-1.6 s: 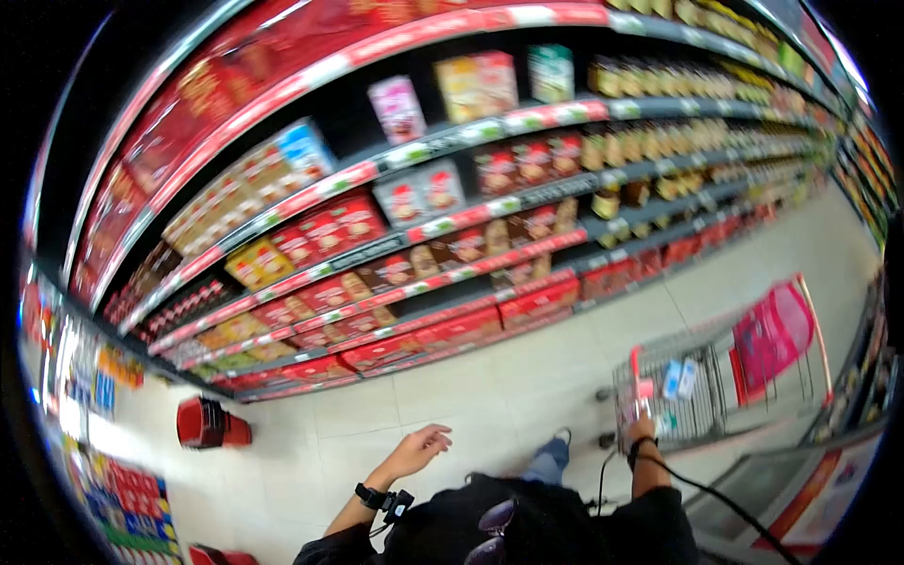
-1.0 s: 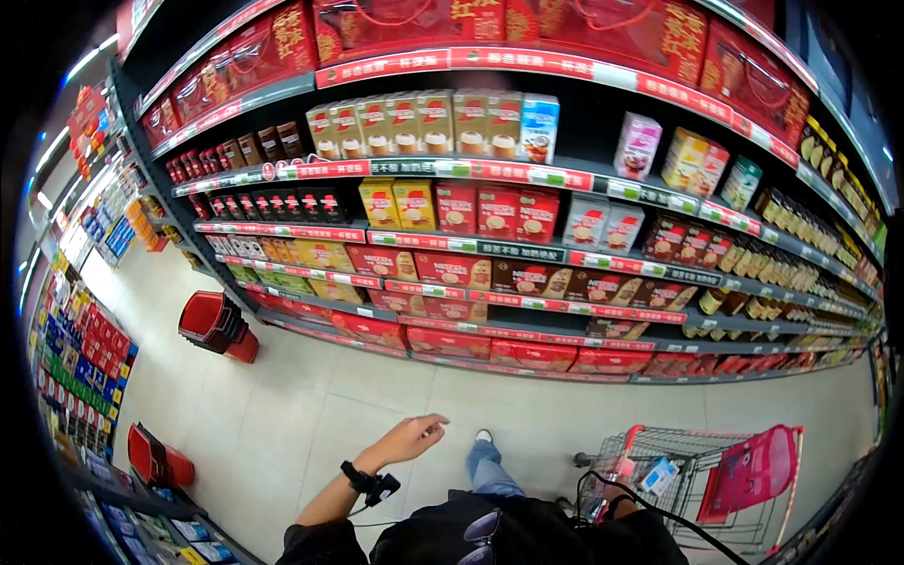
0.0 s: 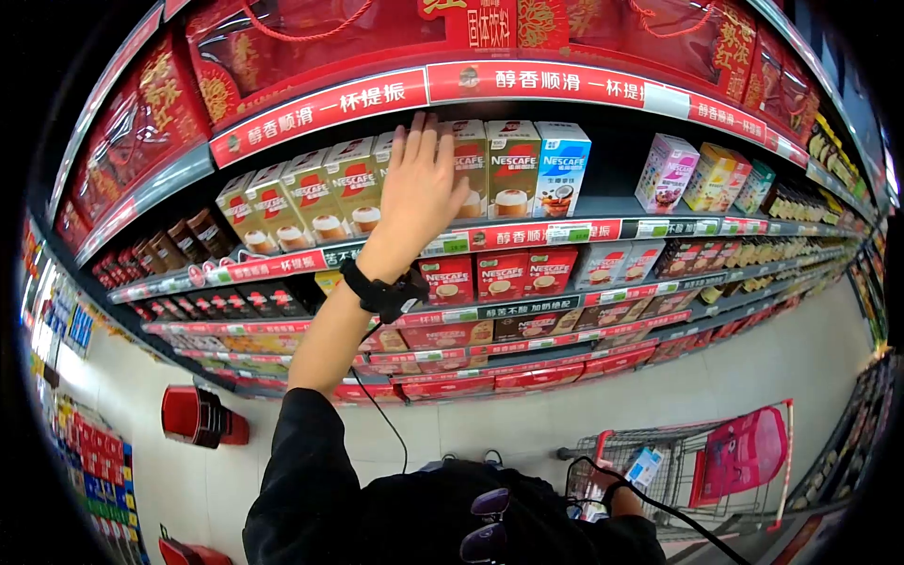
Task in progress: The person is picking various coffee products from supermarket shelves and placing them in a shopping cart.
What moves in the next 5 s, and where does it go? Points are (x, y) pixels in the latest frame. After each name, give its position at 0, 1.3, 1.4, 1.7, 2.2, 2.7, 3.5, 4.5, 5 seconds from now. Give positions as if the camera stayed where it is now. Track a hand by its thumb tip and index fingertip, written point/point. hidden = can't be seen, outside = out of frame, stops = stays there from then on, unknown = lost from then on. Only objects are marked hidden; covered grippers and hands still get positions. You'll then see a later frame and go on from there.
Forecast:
gold Nescafe coffee box: (468, 169) (382, 352) (381, 355) (393, 354) (515, 392) (628, 467) (584, 488) stops
gold Nescafe coffee box: (511, 169) (481, 180) (473, 188) (426, 245) (513, 445) (627, 521) (578, 515) stops
left hand: (462, 175)/(450, 129) (340, 353)/(314, 307) (336, 348)/(314, 306) (348, 331)/(333, 294) (504, 402)/(494, 342) (638, 492)/(660, 452) (503, 472)/(508, 463) (322, 223)/(297, 180) (343, 184)/(311, 148)
right hand: (588, 475)/(595, 474) (480, 199)/(472, 149) (473, 204)/(464, 156) (440, 265)/(451, 188) (514, 469)/(521, 391) (623, 529)/(641, 483) (603, 489)/(613, 468) (365, 210)/(357, 158) (354, 191)/(353, 133)

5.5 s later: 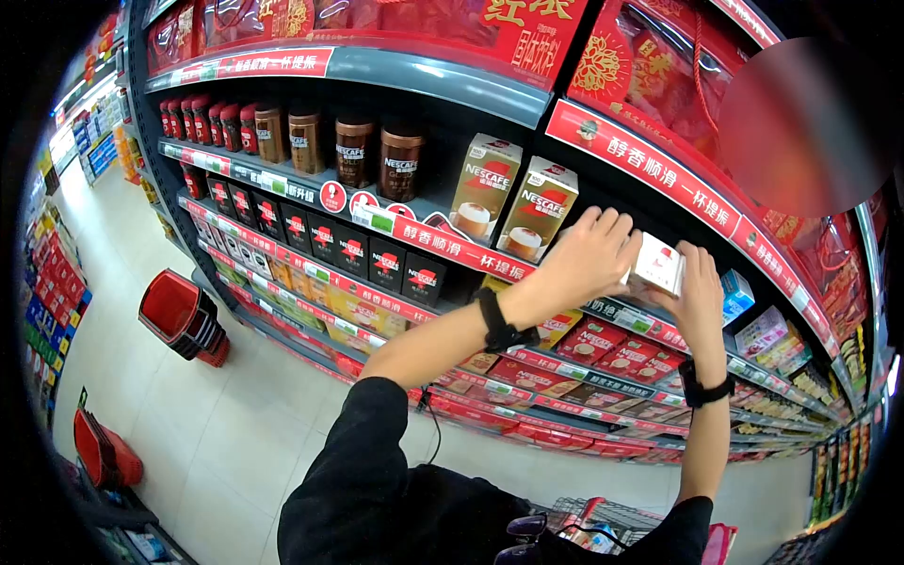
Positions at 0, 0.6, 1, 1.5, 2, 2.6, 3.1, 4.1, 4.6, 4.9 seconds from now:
shopping cart with red trim: (629, 531) (629, 531) (629, 531) (629, 531) (629, 531) (629, 531) (629, 531) (629, 531) (625, 563) outside
gold Nescafe coffee box: (654, 271) (692, 512) outside (585, 555) hidden hidden hidden hidden hidden hidden
gold Nescafe coffee box: (626, 260) (669, 475) (639, 550) (616, 534) hidden hidden hidden hidden hidden hidden
gold Nescafe coffee box: hidden hidden (638, 543) (617, 524) hidden hidden hidden hidden hidden hidden
gold Nescafe coffee box: (538, 210) (538, 210) (538, 210) (538, 210) (538, 210) (538, 210) (597, 342) (577, 560) (499, 547) (499, 547)
left hand: (622, 285)/(634, 234) (677, 499)/(697, 463) (639, 554)/(659, 535) (613, 531)/(630, 520) (621, 430)/(624, 420) (582, 235)/(570, 185) (620, 375)/(633, 372) (554, 556)/(565, 551) (560, 537)/(571, 538) (553, 540)/(555, 536)
right hand: (653, 295)/(681, 248) (697, 522)/(728, 516) outside (582, 564)/(590, 563) (606, 508)/(609, 498) (549, 424)/(548, 408) (604, 448)/(652, 410) outside/(610, 564) outside outside

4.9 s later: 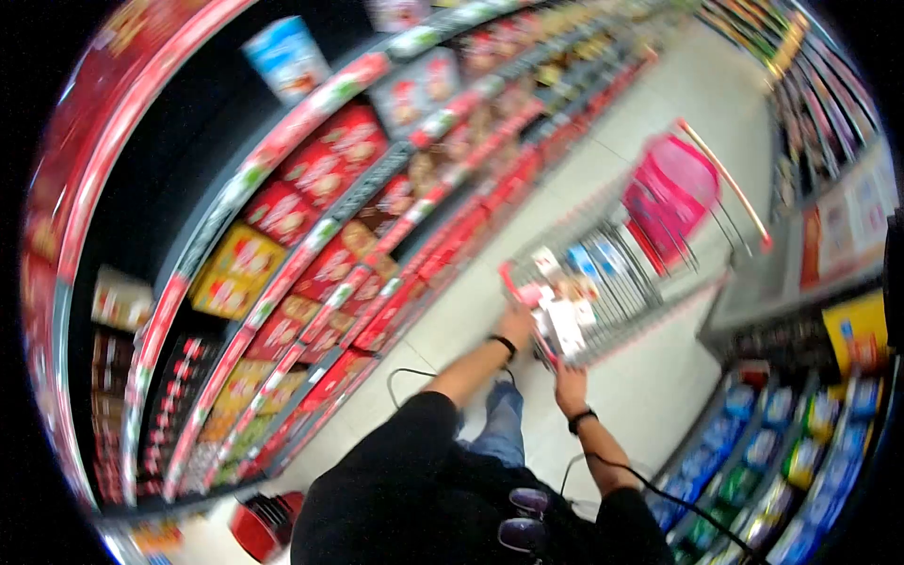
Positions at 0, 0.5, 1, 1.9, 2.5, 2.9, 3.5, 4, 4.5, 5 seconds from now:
shopping cart with red trim: (629, 261) (592, 297) (541, 345) (500, 362) stops
dark bronze Nescafe canister: (113, 349) (113, 349) (113, 349) (113, 349) (106, 355) (111, 340) (168, 430) (346, 481) (448, 423) hidden
left hand: (526, 324)/(525, 317) (484, 395)/(490, 389) (423, 456)/(431, 441) (126, 403)/(103, 389) (126, 391)/(111, 382) (132, 391)/(117, 381) (177, 466)/(148, 424) (322, 509)/(288, 484) (400, 456)/(407, 442) (335, 448)/(337, 434)
right hand: (561, 375)/(559, 357) (525, 434)/(517, 423) (488, 483)/(481, 471) (127, 422)/(114, 406) (96, 374)/(83, 359) (98, 358)/(88, 343) (127, 455)/(124, 427) (324, 504)/(341, 482) (436, 436)/(459, 422) (403, 426)/(401, 413)

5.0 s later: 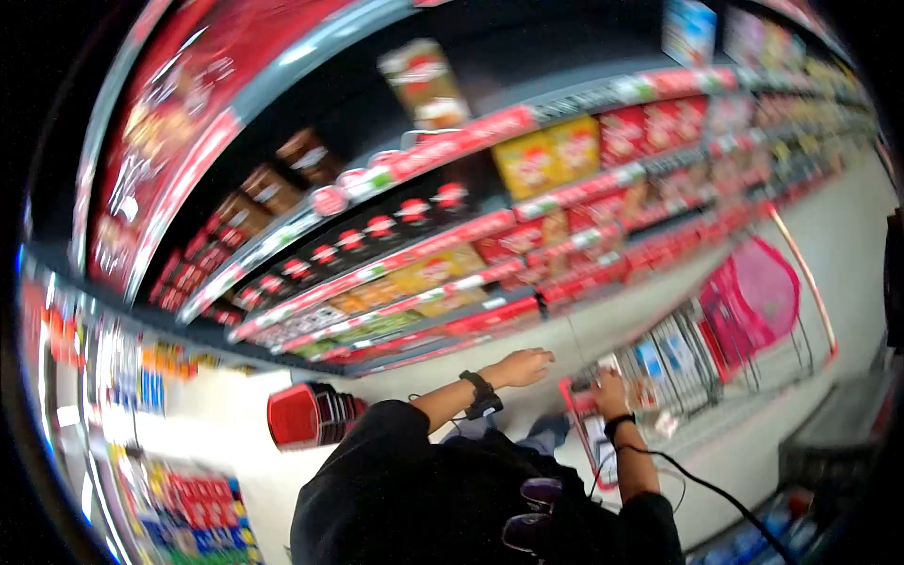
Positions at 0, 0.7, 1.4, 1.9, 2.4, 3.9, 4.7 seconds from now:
gold Nescafe canister: (271, 189) (271, 189) (238, 222) (563, 361) (615, 396) hidden hidden
left hand: (545, 372)/(551, 360) (259, 272)/(252, 257) (261, 257)/(224, 236) (526, 384)/(544, 336) (580, 403)/(591, 391) (387, 324)/(393, 313) (198, 255)/(179, 245)
right hand: (594, 384)/(598, 370) (277, 263)/(265, 244) (214, 241)/(198, 212) (574, 378)/(594, 355) (612, 397)/(639, 397) (439, 326)/(438, 318) (210, 241)/(199, 221)

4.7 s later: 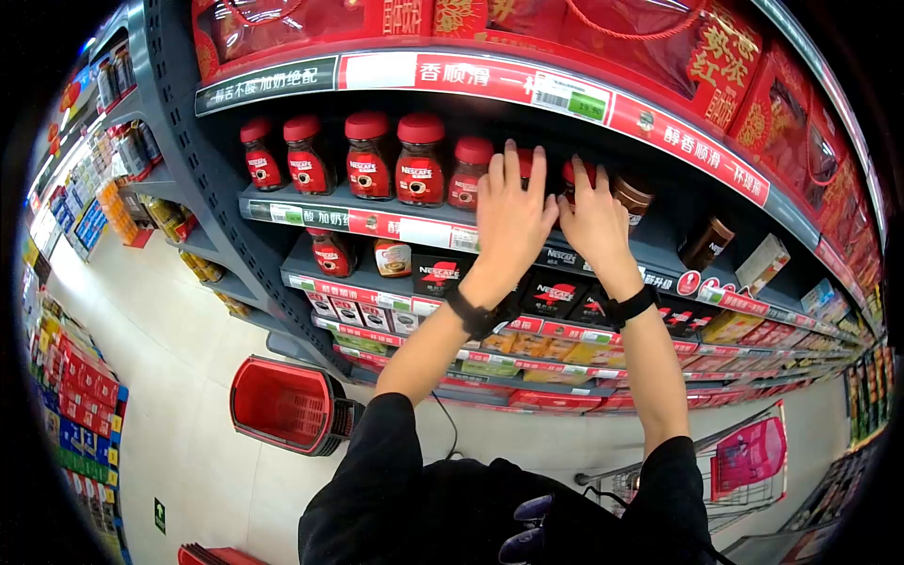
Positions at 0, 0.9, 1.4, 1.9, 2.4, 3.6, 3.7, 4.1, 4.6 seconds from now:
small red-lidded coffee jar: (521, 172) (530, 236) (662, 362) (760, 441) (764, 479) (752, 469) (753, 468) (752, 456) (738, 449)
red-lidded Nescafe jar: (576, 186) (615, 271) (715, 400) (783, 470) (769, 503) (771, 494) (771, 493) (774, 479) (759, 489)
left hand: (550, 196)/(538, 151) (548, 225)/(516, 183) (697, 331)/(701, 312) (793, 439)/(794, 412) (797, 470)/(795, 459) (784, 448)/(784, 459) (785, 447)/(785, 458) (786, 431)/(785, 443) (770, 427)/(767, 433)
right hand: (568, 196)/(580, 160) (620, 263)/(659, 221) (757, 385)/(746, 364) (808, 465)/(813, 451) (796, 501)/(791, 488) (790, 491)/(791, 485) (791, 489)/(791, 482) (794, 479)/(797, 466) (779, 484)/(780, 480)

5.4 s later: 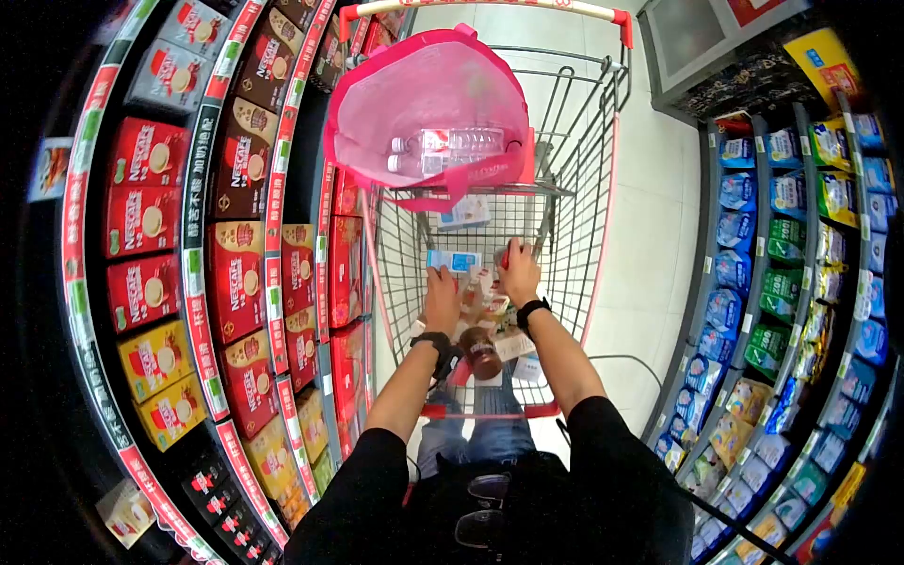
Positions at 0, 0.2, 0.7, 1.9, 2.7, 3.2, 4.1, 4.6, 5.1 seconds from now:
shopping cart with red trim: (492, 233) (492, 233) (492, 233) (441, 348) (441, 475) (402, 514) stops
small red-lidded coffee jar: (442, 287) (449, 279) (439, 290) hidden hidden hidden hidden hidden outside
red-lidded Nescafe jar: (508, 264) (508, 267) (493, 272) hidden hidden hidden hidden hidden outside
left hand: (456, 290)/(444, 268) (456, 286)/(450, 268) (450, 304)/(447, 286) outside outside outside outside outside outside
right hand: (500, 262)/(513, 243) (506, 269)/(507, 252) (493, 274)/(488, 259) (455, 391)/(453, 371) (459, 481)/(448, 480) (408, 508)/(406, 499) outside outside outside

